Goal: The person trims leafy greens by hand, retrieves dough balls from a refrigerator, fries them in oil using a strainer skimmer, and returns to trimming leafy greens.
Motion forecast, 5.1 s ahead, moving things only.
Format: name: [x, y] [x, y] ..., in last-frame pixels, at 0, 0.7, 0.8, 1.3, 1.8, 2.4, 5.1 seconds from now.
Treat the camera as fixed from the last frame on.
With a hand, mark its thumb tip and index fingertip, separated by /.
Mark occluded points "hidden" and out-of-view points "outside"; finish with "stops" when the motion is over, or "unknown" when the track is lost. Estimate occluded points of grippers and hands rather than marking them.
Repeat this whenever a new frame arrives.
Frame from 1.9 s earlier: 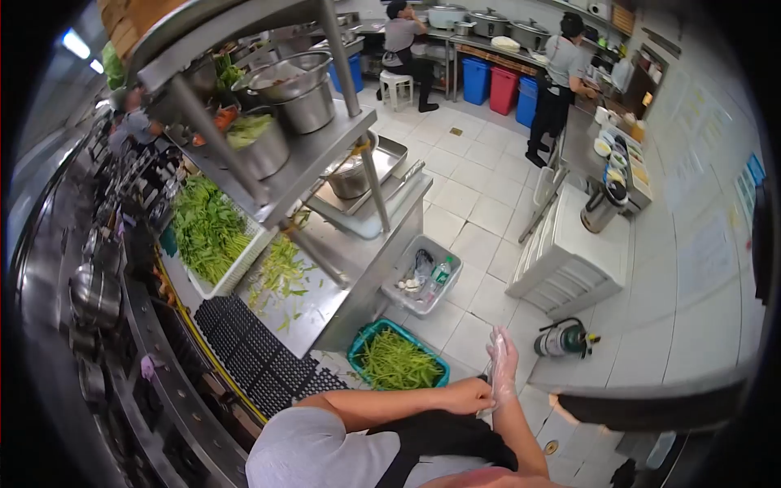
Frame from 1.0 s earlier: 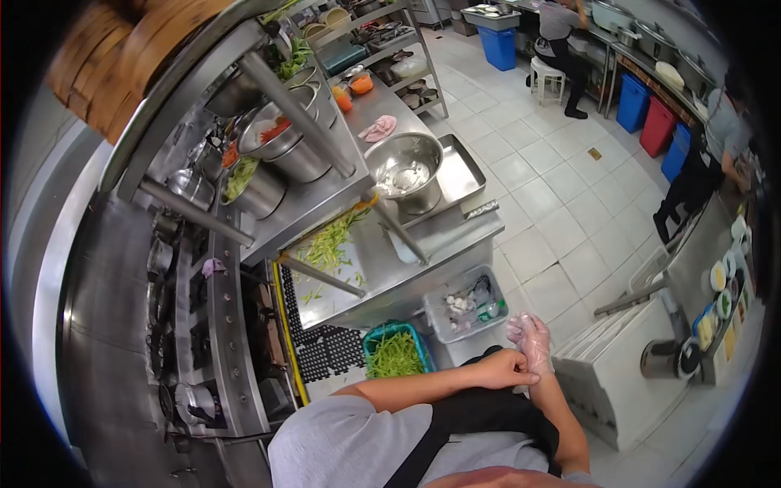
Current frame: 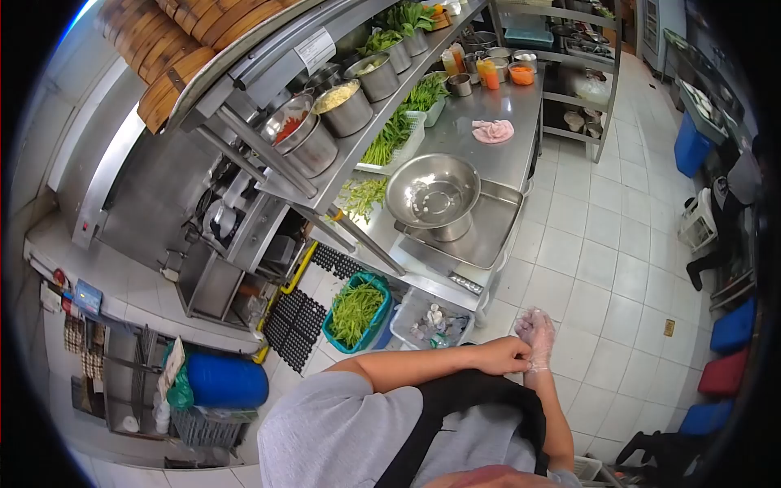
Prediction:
left hand: [528, 368]/[518, 366] [583, 244]/[582, 252] [603, 214]/[601, 221] [606, 198]/[602, 199] [489, 26]/[491, 36] [442, 3]/[438, 9] [628, 58]/[625, 60]
right hand: [536, 311]/[533, 311] [615, 258]/[610, 258] [620, 301]/[619, 305] [654, 310]/[653, 313] [677, 150]/[685, 148] [651, 166]/[649, 163] [667, 79]/[670, 83]

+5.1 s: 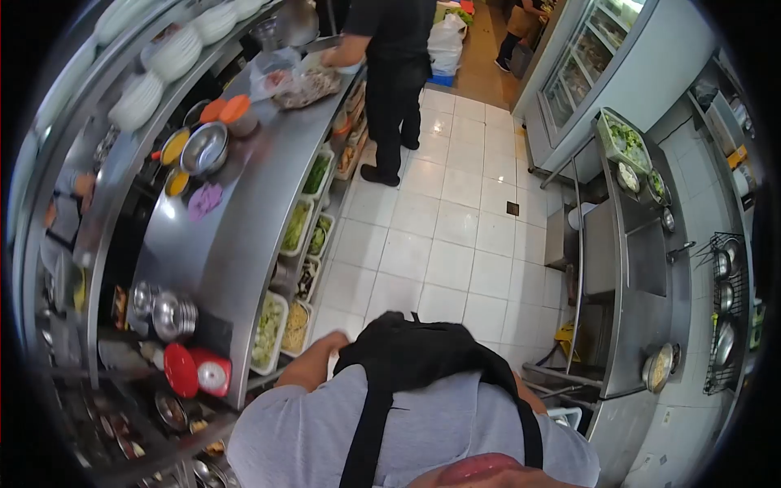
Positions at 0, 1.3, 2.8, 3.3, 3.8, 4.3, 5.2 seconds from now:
glass refrigerator door: [586, 59] [586, 59] [583, 26] [573, 45] [594, 61] stops
left hand: [350, 356]/[344, 351] [496, 53]/[494, 57] [547, 13]/[548, 15] [522, 39]/[520, 41] [538, 24]/[538, 30] [547, 9]/[547, 10] outside
right hand: [482, 364]/[484, 368] [628, 71]/[624, 71] [527, 37]/[538, 43] [520, 44]/[528, 53] [517, 32]/[525, 41] outside/[571, 5] [612, 2]/[616, 2]

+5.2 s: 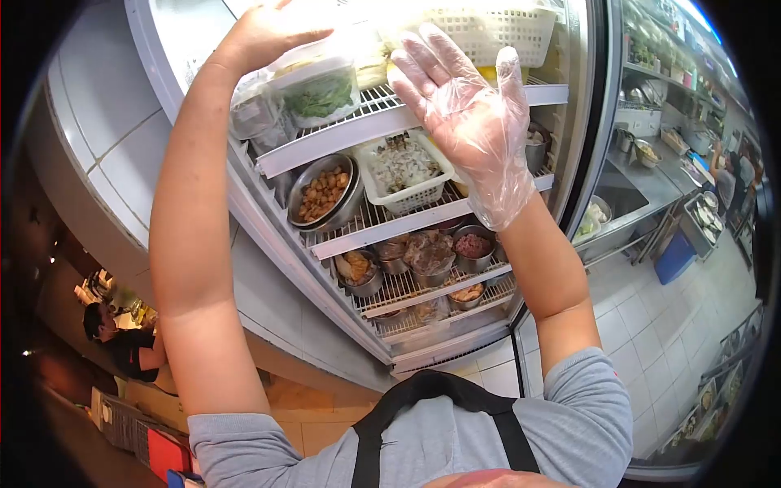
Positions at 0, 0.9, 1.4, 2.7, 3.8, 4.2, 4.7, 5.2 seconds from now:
white foam tray of dough balls: [315, 59] [315, 59] [301, 53] [311, 56] [386, 359] [372, 380] [370, 366] [373, 349]
clear plastic wrap: hidden hidden hidden hidden [389, 358] [372, 378] [366, 365] [348, 355]
handful of pale dough balls: hidden hidden hidden hidden [405, 363] [392, 379] [385, 365] [388, 343]
left hand: [328, 32]/outside [274, 17]/[270, 8] [238, 48]/[240, 41] [309, 73]/[300, 64] [336, 361]/[368, 352] [339, 389]/[359, 373] [338, 377]/[352, 362] [338, 359]/[355, 348]
right hand: [514, 51]/[429, 35] [436, 58]/[390, 59] [340, 40]/[319, 29] [320, 35]/[334, 28] [432, 350]/[411, 341] [395, 370]/[402, 363] [390, 365]/[402, 362] [362, 372]/[359, 364]

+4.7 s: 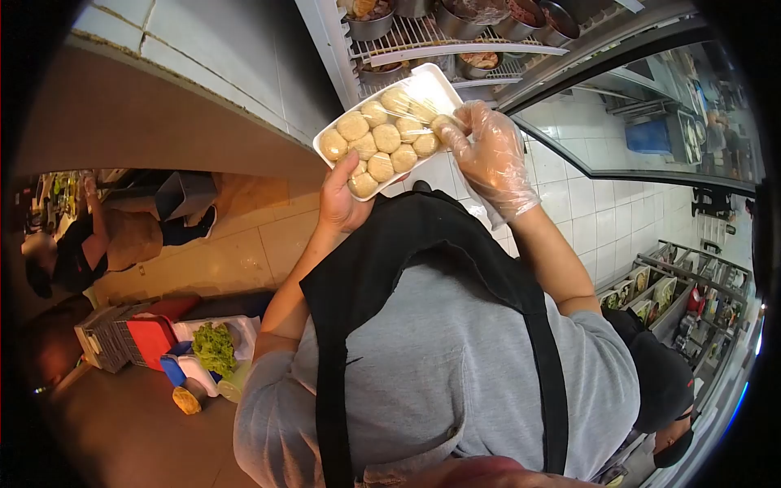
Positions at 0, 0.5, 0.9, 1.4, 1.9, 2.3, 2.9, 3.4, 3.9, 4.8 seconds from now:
white foam tray of dough balls: [390, 131] [394, 105] [392, 108] [399, 135] [411, 159] [416, 166] [417, 164] [462, 154] [486, 137] hidden
clear plastic wrap: [405, 127] [384, 109] [382, 111] [391, 135] [399, 159] [402, 163] [406, 162] [458, 139] [482, 117] hidden
handful of pale dough balls: [426, 127] [428, 96] [426, 99] [435, 127] [439, 158] [441, 174] [492, 168] hidden hidden [535, 177]
left hand: [354, 150]/[366, 126] [351, 121]/[369, 104] [351, 119]/[373, 104] [364, 137]/[379, 119] [376, 148]/[395, 140] [380, 151]/[398, 143] [376, 152]/[394, 144] [427, 117]/[455, 105] [459, 91]/[459, 76] unknown
right hand: [449, 127]/[463, 123] [407, 137]/[408, 123] [442, 147]/[432, 125] [424, 150]/[441, 107] [424, 174]/[441, 149] [430, 195]/[436, 166] [483, 160]/[484, 140] [485, 122]/[456, 119] [510, 108]/[477, 97] [544, 167]/[534, 148]

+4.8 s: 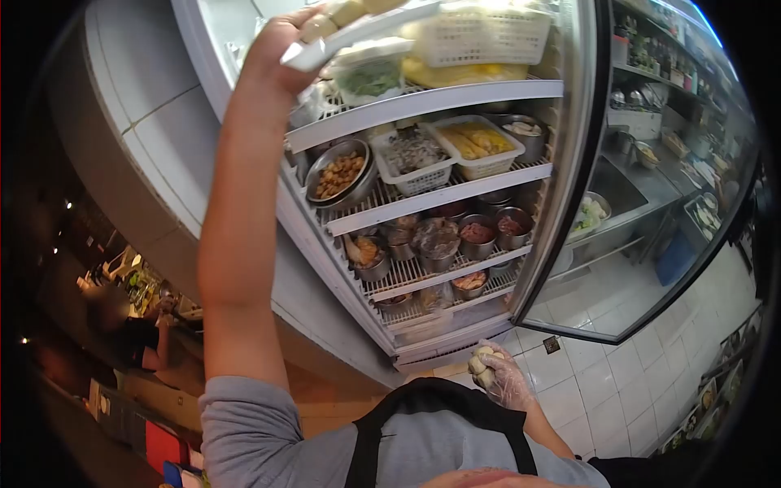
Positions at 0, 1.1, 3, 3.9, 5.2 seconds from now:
handful of pale dough balls: [483, 367] [592, 412] [748, 267] [754, 243] hidden
left hand: [323, 8]/[342, 6] [594, 72]/[579, 30] [721, 277]/[717, 281] [752, 240]/[752, 245] unknown
right hand: [485, 357]/[484, 345] [601, 405]/[599, 396] [750, 263]/[748, 265] [757, 241]/[757, 240] unknown

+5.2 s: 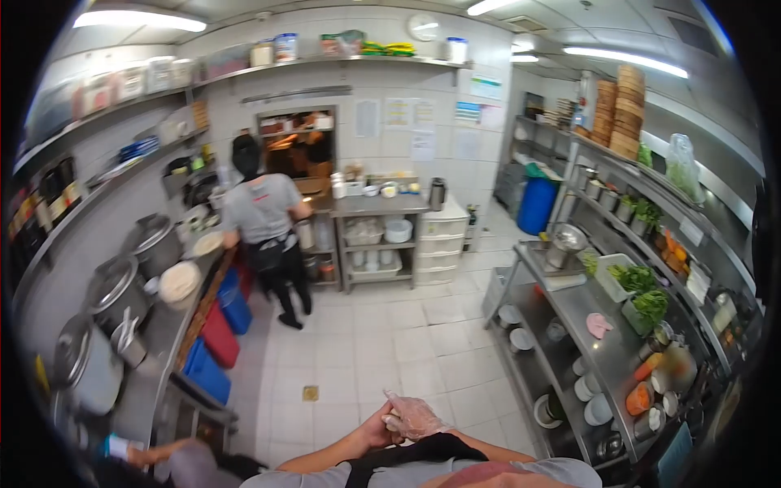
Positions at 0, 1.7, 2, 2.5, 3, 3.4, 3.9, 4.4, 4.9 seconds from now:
handful of pale dough balls: hidden [489, 194] [495, 187] [520, 179] [561, 179] [567, 187] [573, 196] hidden hidden
left hand: [391, 398]/[411, 412] [488, 187]/[495, 191] [494, 184]/[501, 187] [520, 175]/[524, 179] [564, 176]/[564, 180] [547, 196]/[545, 196] [575, 200]/[573, 199] [599, 223]/[596, 223] [640, 260]/[638, 261]
right hand: [388, 417]/[388, 394] [499, 256]/[501, 261] [517, 200]/[516, 205] [545, 231]/[543, 235] [531, 237]/[530, 241] [582, 212]/[583, 217] [539, 220]/[537, 221] [595, 245]/[594, 248] [648, 268]/[646, 271]

